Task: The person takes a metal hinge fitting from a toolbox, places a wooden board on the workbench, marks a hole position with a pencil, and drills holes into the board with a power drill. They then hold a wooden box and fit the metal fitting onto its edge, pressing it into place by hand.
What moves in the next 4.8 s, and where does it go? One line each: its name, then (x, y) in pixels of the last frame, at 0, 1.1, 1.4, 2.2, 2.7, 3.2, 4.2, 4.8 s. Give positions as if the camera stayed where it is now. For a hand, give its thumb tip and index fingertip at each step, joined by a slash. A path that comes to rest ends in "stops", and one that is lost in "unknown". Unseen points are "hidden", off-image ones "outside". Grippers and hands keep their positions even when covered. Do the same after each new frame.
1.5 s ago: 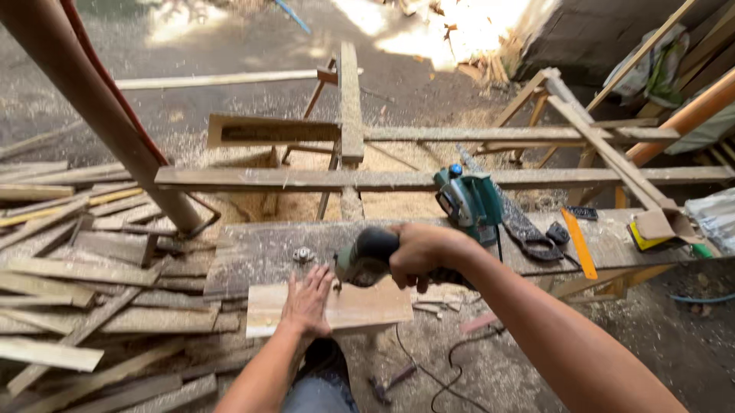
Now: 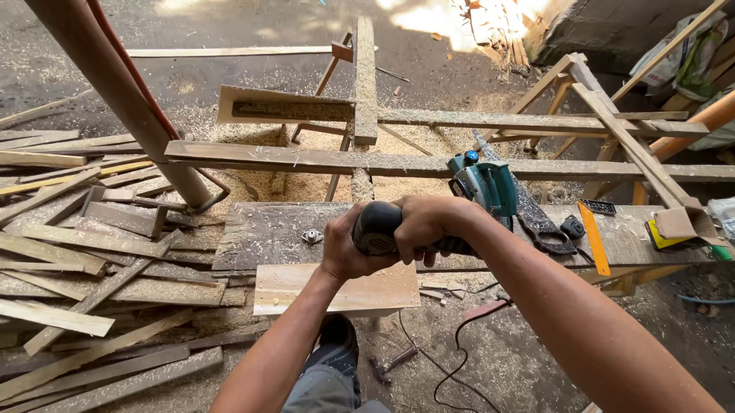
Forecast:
green and black power drill: (379, 231) (378, 247) (377, 245) (373, 239) (372, 243) (377, 245) (378, 244) (386, 243)
left hand: (400, 252)/(385, 212) (326, 329)/(327, 263) (324, 320)/(326, 259) (331, 326)/(327, 260) (332, 324)/(329, 260) (335, 331)/(330, 262) stops
right hand: (409, 259)/(393, 239) (419, 272)/(383, 237) (413, 277)/(377, 242) (414, 263)/(386, 242) (417, 262)/(373, 230) (424, 266)/(379, 231) (421, 268)/(379, 230) (424, 270)/(386, 233)

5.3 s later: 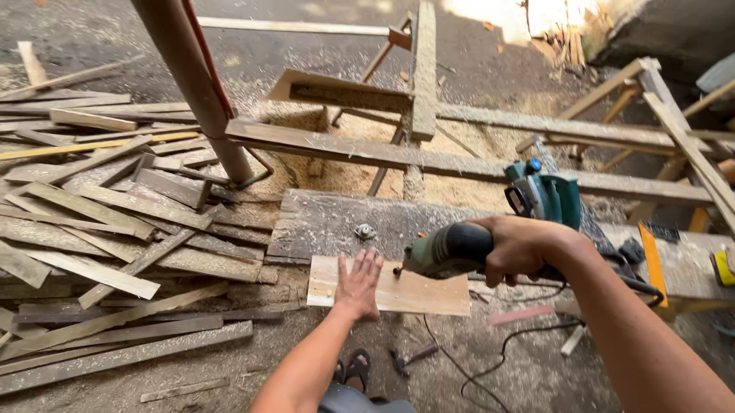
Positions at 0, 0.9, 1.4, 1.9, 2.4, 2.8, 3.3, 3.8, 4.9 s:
green and black power drill: (451, 251) (311, 217) (276, 212) (285, 218) (285, 227) (285, 220) (283, 220) (279, 218) (264, 233)
wooden drawer box: (388, 287) (296, 276) (278, 268) (278, 267) (277, 268) (279, 266) (276, 269) (279, 270) (283, 263)
left hand: (376, 319)/(379, 255) (272, 303)/(290, 242) (249, 279)/(282, 235) (246, 278)/(289, 234) (248, 281)/(293, 231) (247, 276)/(290, 232) (240, 281)/(292, 235) (252, 287)/(288, 234) (257, 290)/(289, 234)
right hand: (491, 283)/(451, 241) (354, 245)/(320, 205) (305, 242)/(282, 195) (313, 254)/(295, 205) (310, 261)/(305, 214) (308, 259)/(298, 208) (300, 256)/(298, 213) (292, 254)/(299, 207) (255, 274)/(279, 229)

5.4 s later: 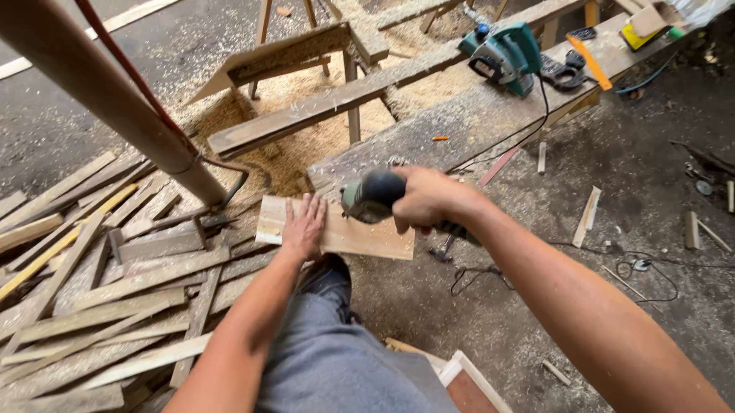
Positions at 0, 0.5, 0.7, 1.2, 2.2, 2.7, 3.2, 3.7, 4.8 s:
green and black power drill: (376, 196) (368, 186) (366, 183) (364, 182) (364, 183) (362, 185) (367, 182) (361, 185) (360, 186)
left hand: (315, 256)/(322, 200) (310, 256)/(314, 213) stops
right hand: (401, 227)/(383, 194) (402, 215)/(372, 183) (402, 208)/(368, 181) (401, 203)/(366, 173) (405, 205)/(371, 178) (404, 203)/(368, 172) (402, 202)/(375, 186) (401, 205)/(369, 173) (400, 207)/(370, 182)

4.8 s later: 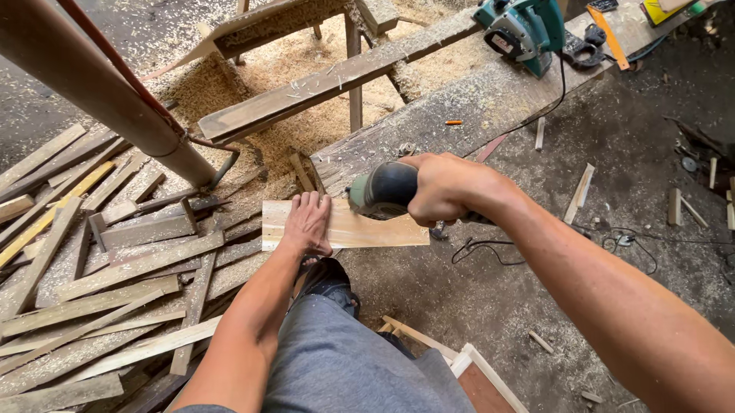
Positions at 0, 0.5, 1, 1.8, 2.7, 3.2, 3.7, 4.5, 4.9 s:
green and black power drill: (384, 190) (389, 194) (417, 197) (439, 74) (442, 148) (408, 143) (390, 148) (418, 178) (418, 178)
wooden drawer box: (346, 225) (345, 225) (344, 224) (345, 225) (351, 232) (343, 234) (345, 247) (360, 270) (382, 283)
left hand: (323, 249)/(322, 202) (323, 255)/(322, 202) (318, 251)/(321, 196) (319, 250)/(322, 201) (328, 258)/(331, 212) (318, 262)/(318, 208) (313, 276)/(322, 218) (336, 299)/(342, 236) (354, 303)/(370, 251)
right hand: (431, 217)/(392, 183) (432, 216)/(393, 182) (446, 215)/(388, 181) (459, 165)/(429, 91) (428, 173)/(405, 135) (398, 165)/(368, 146) (400, 188)/(374, 155) (392, 242)/(396, 232) (428, 265)/(433, 270)

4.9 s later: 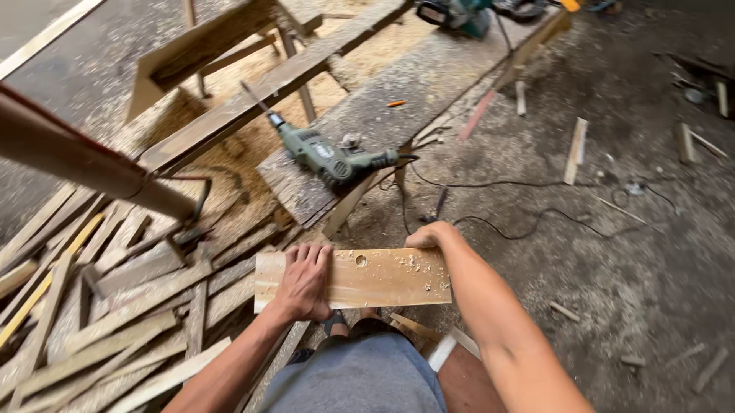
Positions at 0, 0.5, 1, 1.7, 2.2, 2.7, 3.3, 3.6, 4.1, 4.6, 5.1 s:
green and black power drill: (323, 157) (323, 157) (323, 157) (323, 157) (323, 157) (323, 157) (323, 157) (344, 172) (352, 138) outside outside
wooden drawer box: (353, 279) (386, 274) (492, 218) (540, 198) (459, 111) (260, 119) (161, 205) (160, 198) (182, 196) (225, 102) (227, 17)
left hand: (320, 304)/(327, 248) (364, 302)/(352, 251) (432, 294)/(443, 277) (443, 201)/(418, 187) (351, 154)/(350, 152) (169, 197)/(163, 188) (83, 324)/(35, 303) (93, 342)/(43, 326) (138, 336)/(79, 337) (209, 212)/(174, 206) (222, 118)/(171, 124)
right hand: (401, 252)/(411, 257) (458, 260)/(461, 260) (514, 226)/(546, 184) (639, 286)/(693, 218) (607, 187)/(653, 119) (392, 132)/(385, 97) (356, 156)/(342, 128) (382, 183)/(336, 139) (381, 159)/(336, 123) (534, 63)/outside (487, 3)/outside

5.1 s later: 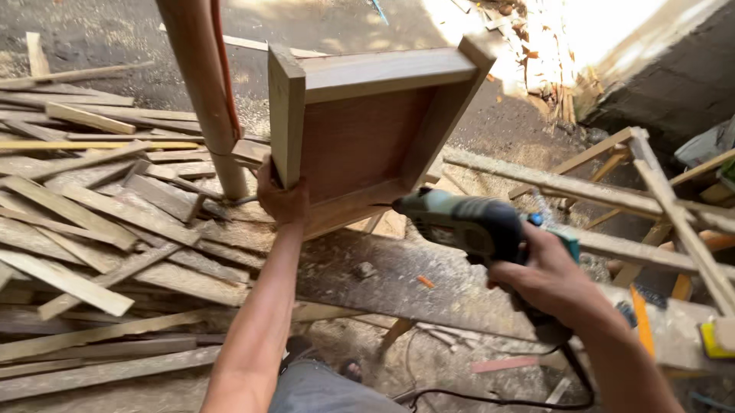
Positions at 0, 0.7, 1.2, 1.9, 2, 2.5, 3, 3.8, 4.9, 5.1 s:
green and black power drill: (471, 227) (469, 143) (460, 151) (455, 157) (455, 158) (457, 155) (454, 155) (462, 156) (477, 146) (474, 147)
wooden drawer box: (362, 138) (366, 156) (358, 150) (357, 156) (360, 154) (371, 152) (355, 154) (364, 149) (367, 142) (365, 141)
left hand: (301, 174)/(273, 152) (307, 198)/(279, 178) (300, 194)/(277, 174) (297, 196)/(273, 177) (299, 195)/(268, 187) (325, 154)/(280, 137) (301, 202)/(273, 193) (348, 105)/(354, 97) (345, 112)/(358, 87) (343, 111)/(355, 81)
right hand: (488, 272)/(486, 236) (455, 202)/(448, 186) (443, 179)/(430, 164) (440, 179)/(429, 164) (436, 180)/(424, 164) (433, 177)/(416, 155) (429, 168)/(430, 171) (432, 169)/(429, 167) (439, 170)/(432, 169) (439, 167)/(430, 168)

